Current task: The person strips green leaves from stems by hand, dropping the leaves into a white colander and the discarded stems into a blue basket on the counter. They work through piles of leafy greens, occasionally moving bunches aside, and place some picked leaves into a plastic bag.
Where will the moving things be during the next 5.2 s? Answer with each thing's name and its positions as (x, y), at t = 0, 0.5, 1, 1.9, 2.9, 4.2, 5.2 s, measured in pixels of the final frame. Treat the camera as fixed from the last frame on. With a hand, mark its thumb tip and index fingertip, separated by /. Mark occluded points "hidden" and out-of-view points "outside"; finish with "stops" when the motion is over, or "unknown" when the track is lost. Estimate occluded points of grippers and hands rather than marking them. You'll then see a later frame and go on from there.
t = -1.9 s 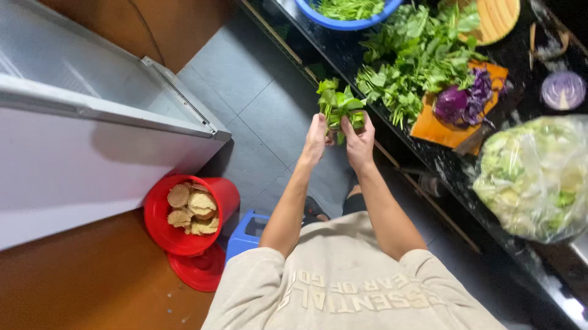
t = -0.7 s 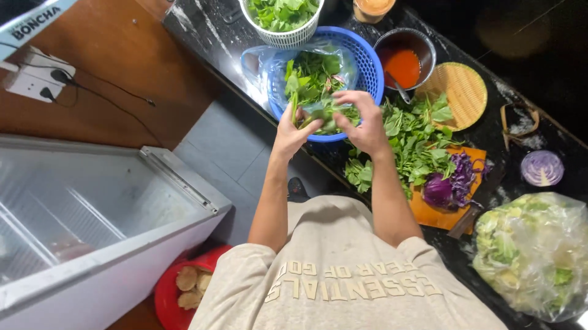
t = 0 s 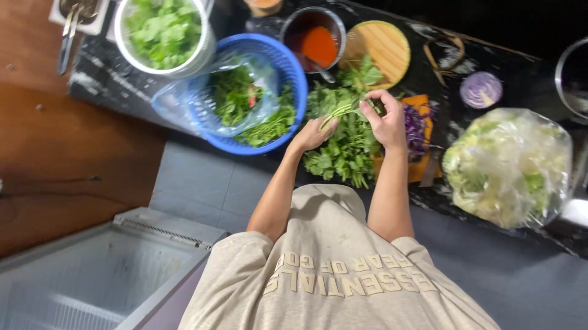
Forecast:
bunch of leafy green stems: (349, 108) (378, 102) (343, 112) (219, 139) (218, 113) (194, 125) (195, 119)
left hand: (337, 121)/(331, 127) (349, 121)/(349, 116) (318, 106)/(322, 108) (216, 145)/(219, 140) (218, 131)/(218, 127) (193, 130)/(196, 128) (184, 128)/(190, 124)
right hand: (360, 104)/(366, 102) (390, 100)/(392, 98) (354, 109)/(357, 106) (234, 139)/(231, 129) (239, 110)/(238, 105) (243, 108)/(249, 111) (226, 102)/(223, 99)

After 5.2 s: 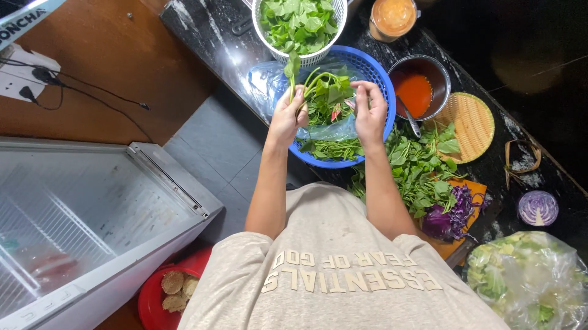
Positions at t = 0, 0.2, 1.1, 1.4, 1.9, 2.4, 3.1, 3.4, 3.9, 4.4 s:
bunch of leafy green stems: (316, 88) (317, 89) (312, 82) (316, 83) (323, 83) (332, 87) (324, 91) (322, 93) (322, 91) (327, 90)
left hand: (300, 91)/(306, 90) (304, 93)/(313, 92) (294, 88)/(301, 94) (300, 90)/(307, 96) (304, 88)/(309, 91) (315, 95)/(323, 102) (308, 98)/(314, 104) (305, 97)/(313, 103) (305, 96)/(313, 100) (313, 98)/(318, 104)
right hand: (357, 88)/(352, 84) (344, 93)/(338, 90) (326, 102)/(329, 107) (328, 106)/(331, 108) (351, 91)/(347, 88) (338, 101)/(337, 101) (333, 116)/(334, 115) (333, 121)/(329, 119) (329, 115)/(327, 120) (339, 106)/(337, 108)

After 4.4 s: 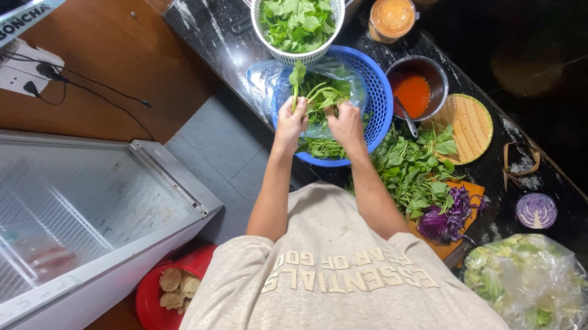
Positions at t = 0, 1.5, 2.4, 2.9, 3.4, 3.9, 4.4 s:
bunch of leafy green stems: (316, 92) (308, 106) (301, 93) (294, 97) (291, 91) (284, 66) (280, 40)
left hand: (302, 100)/(306, 106) (293, 104)/(300, 113) (291, 101)/(295, 106) (288, 104)/(290, 105) (285, 101)/(291, 103) (293, 82)/(290, 78) (293, 54)/(290, 51)
right hand: (328, 107)/(327, 110) (326, 109)/(325, 111) (331, 107)/(333, 106) (328, 108)/(329, 107) (326, 112)/(325, 110) (335, 71)/(336, 70) (319, 58)/(316, 59)

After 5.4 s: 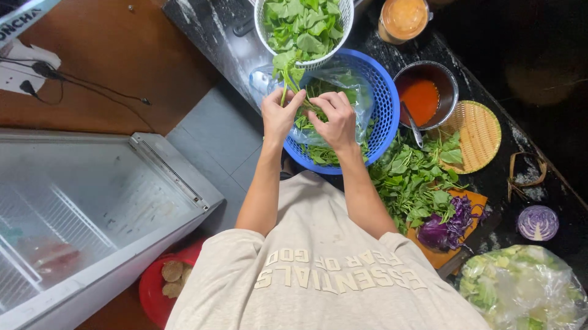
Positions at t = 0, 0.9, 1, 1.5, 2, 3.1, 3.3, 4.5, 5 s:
bunch of leafy green stems: (289, 78) (289, 86) (285, 88) (283, 95) (283, 97) (278, 97) (278, 96) (310, 99) (295, 99)
left hand: (303, 92)/(296, 100) (299, 102)/(293, 107) (295, 102)/(289, 108) (291, 102)/(289, 109) (289, 102)/(292, 111) (286, 103)/(286, 111) (286, 101)/(287, 108) (309, 111)/(311, 104) (296, 114)/(294, 109)
right hand: (307, 112)/(311, 101) (325, 111)/(326, 111) (329, 110)/(331, 104) (321, 114)/(321, 121) (315, 119)/(314, 113) (319, 118)/(319, 123) (322, 114)/(322, 116) (320, 115)/(323, 122) (302, 115)/(306, 117)

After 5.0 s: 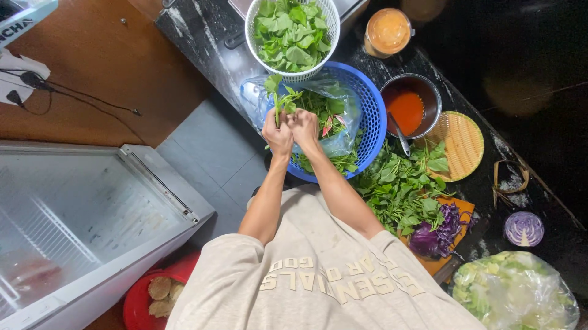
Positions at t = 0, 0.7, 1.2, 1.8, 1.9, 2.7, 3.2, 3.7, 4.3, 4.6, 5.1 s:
bunch of leafy green stems: (281, 99) (281, 94) (293, 97) (298, 89) (301, 90) (303, 89) (355, 101) (307, 82) (316, 113) (310, 106) (325, 101)
left hand: (282, 113)/(280, 108) (283, 106)/(284, 105) (293, 107)/(293, 107) (298, 102)/(298, 99) (298, 103)/(299, 100) (305, 103)/(310, 103) (351, 116)/(352, 121) (301, 96)/(314, 102) (316, 125)/(312, 129) (307, 116)/(302, 120) (312, 107)/(314, 108)
right hand: (289, 114)/(293, 117) (296, 119)/(293, 124) (296, 111)/(296, 113) (307, 122)/(314, 120) (307, 118)/(316, 107) (334, 114)/(328, 117) (358, 135)/(370, 137) (336, 135)/(336, 135) (317, 133)/(319, 130) (313, 125)/(314, 125) (340, 103)/(337, 113)

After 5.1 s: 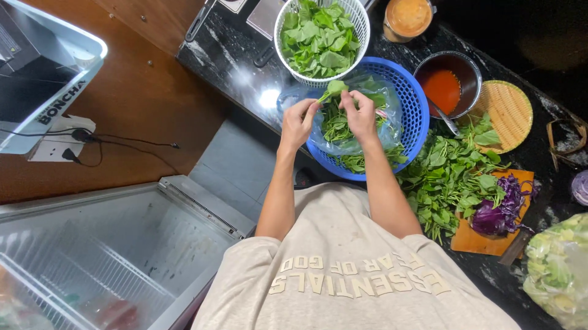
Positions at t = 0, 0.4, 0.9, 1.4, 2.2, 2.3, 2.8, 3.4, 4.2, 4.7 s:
bunch of leafy green stems: (327, 94) (338, 90) (343, 91) (335, 87) (315, 95) (315, 98) (315, 94) (301, 90) (316, 91) (304, 82)
left hand: (315, 103)/(318, 103) (332, 101)/(334, 97) (335, 99)/(333, 98) (335, 100)/(333, 97) (301, 84)/(311, 87) (298, 84)/(309, 85) (311, 87)/(318, 97) (304, 89)/(306, 96) (316, 99)/(316, 98) (313, 90)/(311, 97)
right hand: (342, 93)/(341, 104) (344, 93)/(342, 93) (351, 102)/(350, 107) (357, 97)/(355, 104) (339, 104)/(332, 106) (334, 108)/(329, 113) (334, 101)/(332, 104) (335, 105)/(340, 109) (328, 104)/(333, 107) (340, 80)/(345, 79)

